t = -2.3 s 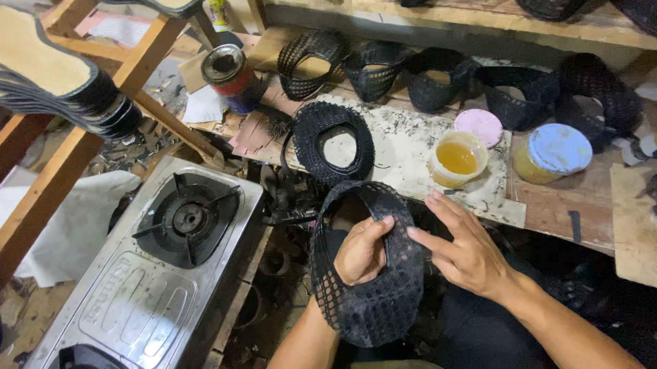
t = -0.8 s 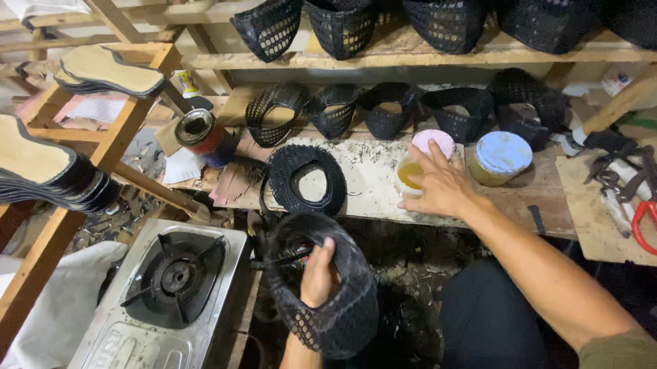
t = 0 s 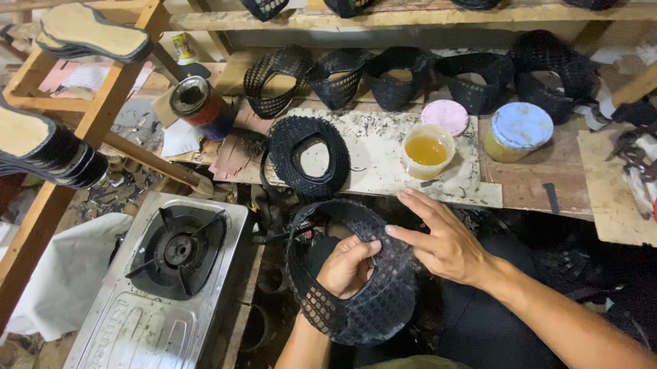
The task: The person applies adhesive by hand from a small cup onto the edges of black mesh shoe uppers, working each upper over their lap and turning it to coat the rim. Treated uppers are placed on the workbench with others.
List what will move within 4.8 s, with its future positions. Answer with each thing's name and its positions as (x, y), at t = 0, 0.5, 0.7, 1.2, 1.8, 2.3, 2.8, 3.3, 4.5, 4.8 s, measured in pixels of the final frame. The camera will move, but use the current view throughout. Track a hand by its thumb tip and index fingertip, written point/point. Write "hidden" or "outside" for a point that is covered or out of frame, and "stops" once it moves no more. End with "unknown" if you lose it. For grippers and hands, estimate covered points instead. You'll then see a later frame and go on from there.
black mesh shoe upper: (364, 287) (363, 288) (347, 280) (350, 288) (362, 292) (360, 297) (354, 291) (348, 282) (340, 277) (337, 283)
left hand: (377, 241)/(377, 244) (369, 242)/(374, 241) (351, 229)/(358, 231) (362, 255)/(366, 274) (373, 254)/(387, 261) (372, 262)/(380, 275) (375, 256)/(389, 257) (372, 264)/(383, 256) (364, 254)/(377, 246) (358, 256)/(369, 249)
right hand: (416, 243)/(390, 228) (417, 248)/(396, 239) (407, 260)/(392, 236) (410, 175)/(417, 145) (425, 260)/(401, 249) (422, 261)/(408, 259) (412, 260)/(399, 231) (417, 186)/(422, 179) (421, 254)/(402, 253) (430, 181)/(430, 160)

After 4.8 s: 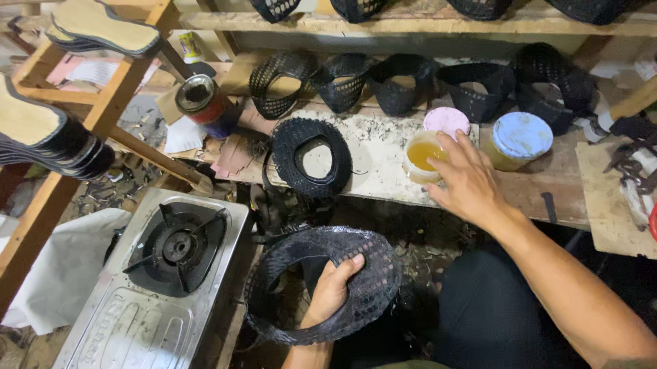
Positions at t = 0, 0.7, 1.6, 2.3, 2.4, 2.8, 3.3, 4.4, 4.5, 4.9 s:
black mesh shoe upper: (337, 285) (338, 282) (344, 283) (340, 284) (345, 287) (348, 295) (304, 270) (571, 88) (571, 83) (566, 80)
left hand: (358, 259)/(369, 252) (355, 255)/(371, 247) (364, 271)/(381, 261) (362, 265)/(379, 256) (367, 269)/(383, 261) (370, 285)/(389, 272) (294, 234)/(301, 229) (352, 260)/(347, 242) (352, 260)/(348, 241) (351, 240)/(343, 217)
right hand: (431, 188)/(432, 166) (416, 248)/(399, 230) (416, 281)/(397, 260) (427, 289)/(409, 280) (426, 283)/(407, 271) (423, 265)/(403, 251) (391, 329)/(399, 271) (589, 104)/outside (591, 90)/outside (532, 172)/(569, 136)

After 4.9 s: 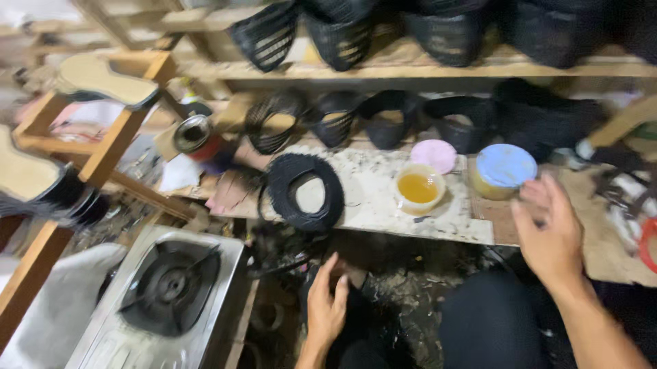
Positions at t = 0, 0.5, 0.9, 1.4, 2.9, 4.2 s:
black mesh shoe upper: (305, 191) (307, 189) (362, 251) (400, 267) (410, 272) (343, 337)
left hand: (343, 277)/(335, 254) (328, 243)/(322, 232) (353, 297)/(349, 304) (367, 318)/(364, 322) (347, 314)/(340, 319) (334, 294)/(337, 292)
right hand: (517, 207)/(548, 173) (462, 294)/(464, 272) (430, 300)/(439, 257) (434, 289)/(443, 249) (461, 283)/(470, 246) (412, 217)/(425, 220)

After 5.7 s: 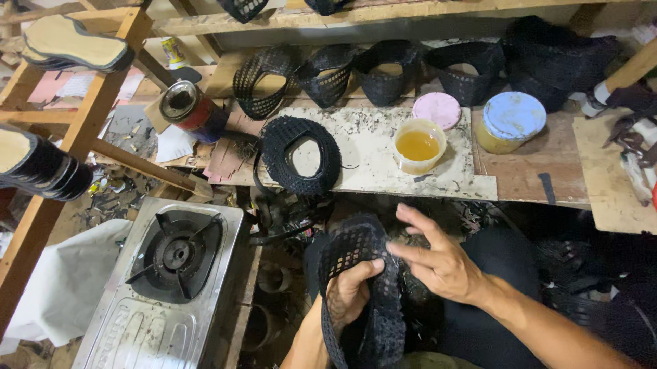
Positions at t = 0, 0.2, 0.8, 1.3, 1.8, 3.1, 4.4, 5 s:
black mesh shoe upper: (364, 287) (360, 286) (354, 273) (338, 279) (349, 276) (352, 258) (350, 248) (366, 251)
left hand: (377, 263)/(385, 253) (373, 259)/(378, 248) (353, 233)/(359, 228) (359, 267)/(365, 269) (363, 256)/(348, 272) (369, 254)/(370, 250) (373, 254)/(386, 244) (360, 234)/(369, 231)
right hand: (410, 261)/(390, 247) (414, 263)/(394, 253) (406, 271)/(390, 255) (400, 180)/(407, 156) (409, 231)/(404, 220) (395, 274)/(380, 240) (418, 275)/(391, 267) (393, 275)/(390, 225)

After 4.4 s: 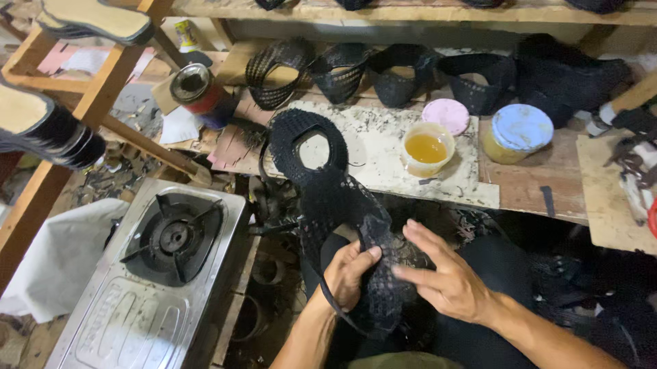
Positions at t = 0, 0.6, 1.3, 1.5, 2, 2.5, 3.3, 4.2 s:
black mesh shoe upper: (354, 246) (369, 251) (354, 269) (352, 263) (347, 271) (361, 268) (362, 255) (360, 270)
left hand: (377, 253)/(389, 245) (365, 233)/(373, 231) (351, 253)/(354, 246) (361, 251)/(369, 242) (365, 255)/(375, 249) (357, 248)/(366, 250) (342, 255)/(347, 245) (356, 226)/(364, 224)
right hand: (419, 278)/(394, 268) (394, 276)/(395, 227) (409, 195)/(414, 185) (397, 274)/(374, 253) (405, 270)/(379, 256) (404, 271)/(385, 271) (409, 194)/(401, 173) (400, 245)/(376, 229)

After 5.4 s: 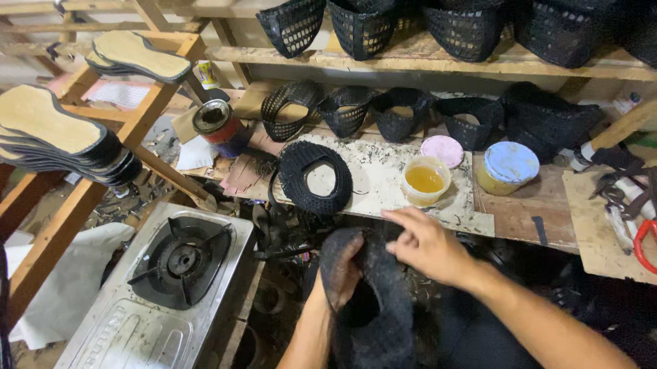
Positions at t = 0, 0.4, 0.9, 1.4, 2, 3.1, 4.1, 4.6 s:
black mesh shoe upper: (370, 292) (350, 288) (365, 289) (367, 287) (359, 286) (360, 291) (348, 290) (346, 287)
left hand: (353, 240)/(359, 233) (338, 233)/(342, 232) (366, 233)/(373, 228) (362, 230)/(366, 223) (365, 251)/(374, 248) (366, 255)/(379, 250) (360, 267)/(368, 274) (357, 262)/(369, 271)
right hand: (394, 251)/(385, 216) (410, 193)/(420, 183) (408, 256)/(386, 235) (416, 260)/(393, 247) (402, 207)/(409, 182) (420, 273)/(396, 263) (399, 216)/(401, 197) (416, 241)/(413, 233)

